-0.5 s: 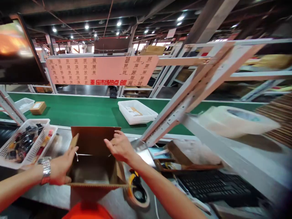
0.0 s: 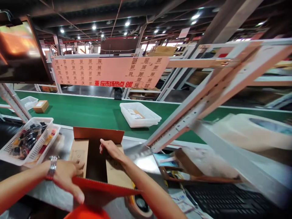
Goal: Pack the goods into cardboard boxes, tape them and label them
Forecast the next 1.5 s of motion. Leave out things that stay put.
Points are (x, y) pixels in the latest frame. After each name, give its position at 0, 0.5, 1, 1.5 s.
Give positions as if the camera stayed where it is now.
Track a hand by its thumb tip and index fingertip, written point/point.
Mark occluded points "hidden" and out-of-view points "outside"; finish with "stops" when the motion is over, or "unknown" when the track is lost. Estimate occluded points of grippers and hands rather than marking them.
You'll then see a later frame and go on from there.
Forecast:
left hand: (86, 188)/(83, 173) (92, 183)/(95, 158) (95, 190)/(99, 159) (89, 185)/(93, 156)
right hand: (100, 137)/(101, 151) (103, 138)/(102, 144) (107, 136)/(102, 130) (112, 160)/(111, 149)

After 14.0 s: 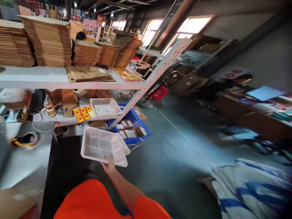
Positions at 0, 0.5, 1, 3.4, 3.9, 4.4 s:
brown cardboard box: (16, 204) (16, 204) outside outside outside outside

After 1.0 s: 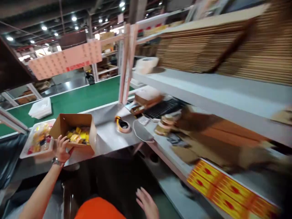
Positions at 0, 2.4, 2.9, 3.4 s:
brown cardboard box: (75, 134) (80, 130) stops
white perforated plastic basket: (39, 139) (58, 112) (93, 108) (99, 96)
bunch of dark bagged goods: (78, 136) (77, 126) (79, 129) (80, 131)
bunch of colourful bagged goods: (40, 139) (58, 110) (91, 109) (97, 100)
left hand: (69, 145)/(67, 142) (45, 129)/(46, 129) (80, 126)/(84, 127) (84, 140)/(88, 137)
right hand: (138, 189)/(140, 188) (84, 103)/(80, 105) (102, 105)/(102, 107) (107, 100)/(106, 98)

